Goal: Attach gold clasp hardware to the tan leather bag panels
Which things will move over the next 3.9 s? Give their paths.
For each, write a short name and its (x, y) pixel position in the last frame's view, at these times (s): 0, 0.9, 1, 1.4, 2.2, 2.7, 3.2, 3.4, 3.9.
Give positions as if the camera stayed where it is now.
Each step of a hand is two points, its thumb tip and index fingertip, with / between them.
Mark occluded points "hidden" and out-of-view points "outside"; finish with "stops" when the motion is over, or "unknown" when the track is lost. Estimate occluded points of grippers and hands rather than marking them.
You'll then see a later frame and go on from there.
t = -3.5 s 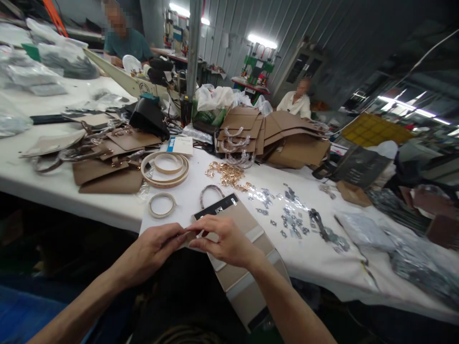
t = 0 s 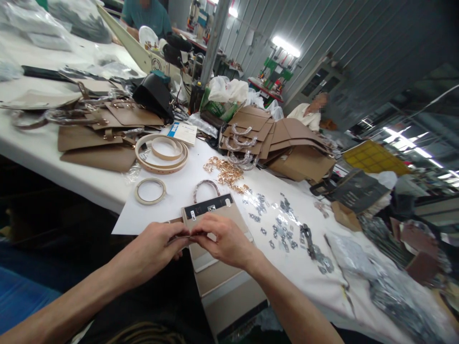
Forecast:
pale strip of tape: (186, 235) (183, 264) (182, 264) (180, 257) (176, 233) (175, 232) (175, 236) (175, 232) (156, 255)
left hand: (192, 237)/(191, 246) (189, 256)/(190, 269) (187, 255)/(188, 267) (184, 248)/(186, 259) (174, 232)/(180, 212) (175, 241)/(186, 224) (177, 239)/(175, 249) (177, 238)/(176, 246) (165, 245)/(164, 254)
right hand: (194, 240)/(190, 240) (212, 207)/(213, 207) (212, 208)/(212, 208) (209, 209)/(209, 208) (207, 217)/(206, 204) (180, 240)/(175, 235) (180, 242)/(174, 243) (182, 236)/(178, 238) (203, 220)/(204, 221)

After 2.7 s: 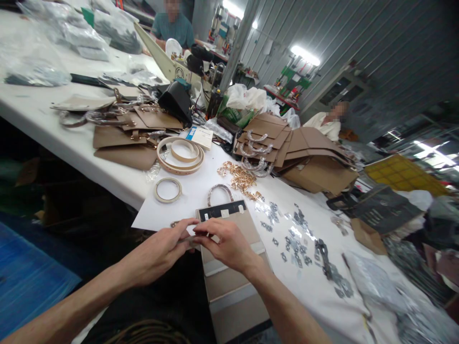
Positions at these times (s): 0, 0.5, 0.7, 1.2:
pale strip of tape: (191, 231) (192, 235) (192, 231) (172, 251)
left hand: (192, 240)/(202, 225) (194, 238)/(191, 248) (194, 237)/(192, 245) (182, 242)/(179, 252)
right hand: (196, 239)/(192, 234) (196, 242)/(191, 242) (198, 236)/(194, 237) (218, 222)/(219, 223)

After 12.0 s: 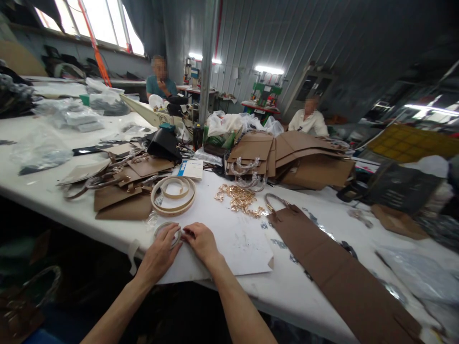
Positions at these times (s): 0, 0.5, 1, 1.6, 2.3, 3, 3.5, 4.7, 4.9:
small gold clasp: hidden hidden hidden (238, 207) (228, 233) (235, 273) (237, 281) (261, 251) (257, 243)
small gold clasp: hidden hidden hidden hidden (223, 220) (223, 220) (223, 220) (236, 221) (245, 244)
right hand: (183, 237)/(181, 232) (184, 235)/(187, 232) (192, 246)/(190, 243) (252, 237)/(255, 234) (250, 250)/(251, 237) (236, 279)/(235, 240) (239, 292)/(239, 250) (259, 251)/(257, 251) (262, 244)/(260, 244)

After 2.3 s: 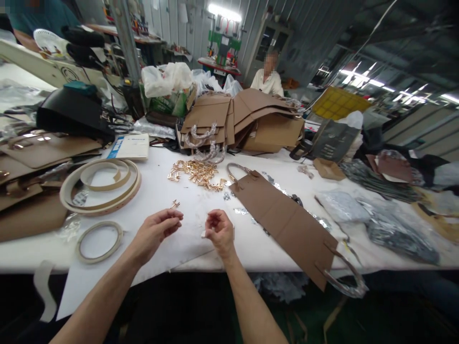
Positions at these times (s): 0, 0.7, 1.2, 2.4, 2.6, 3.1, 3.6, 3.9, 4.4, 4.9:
small gold clasp: (179, 219) (186, 264) (187, 274) (214, 231) (209, 224) (203, 240) (199, 246) (199, 249) (200, 263) (218, 264)
small gold clasp: (176, 204) (176, 204) (176, 204) (187, 203) (195, 229) (194, 245) (193, 251) (192, 252) hidden hidden
left hand: (181, 219)/(180, 217) (192, 270)/(190, 268) (187, 278)/(182, 287) (194, 205)/(189, 199) (200, 235)/(198, 223) (197, 251)/(200, 237) (196, 258)/(202, 239) (196, 258)/(204, 238) (197, 268)/(208, 264) (214, 296)/(213, 255)
right hand: (204, 233)/(209, 215) (187, 271)/(188, 225) (189, 286)/(188, 238) (210, 233)/(211, 232) (213, 226)/(213, 224) (206, 238)/(206, 235) (202, 246)/(203, 245) (202, 246)/(205, 239) (207, 263)/(193, 255) (225, 264)/(218, 273)

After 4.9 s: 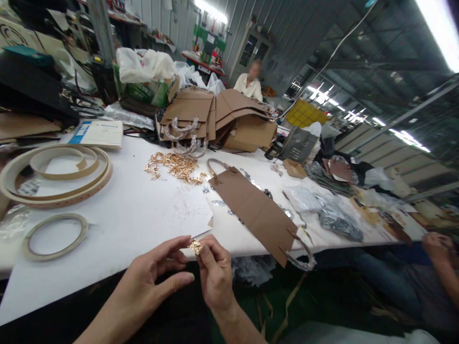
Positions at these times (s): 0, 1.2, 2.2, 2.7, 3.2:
small gold clasp: (195, 247) (198, 270) (203, 274) (216, 268) (246, 237)
left hand: (190, 274)/(190, 240) (192, 275)/(200, 265) (194, 277)/(199, 273) unknown
right hand: (201, 245)/(194, 254) (207, 267)/(201, 268) (209, 279)/(205, 277) (229, 272)/(216, 258) (253, 233)/(245, 228)

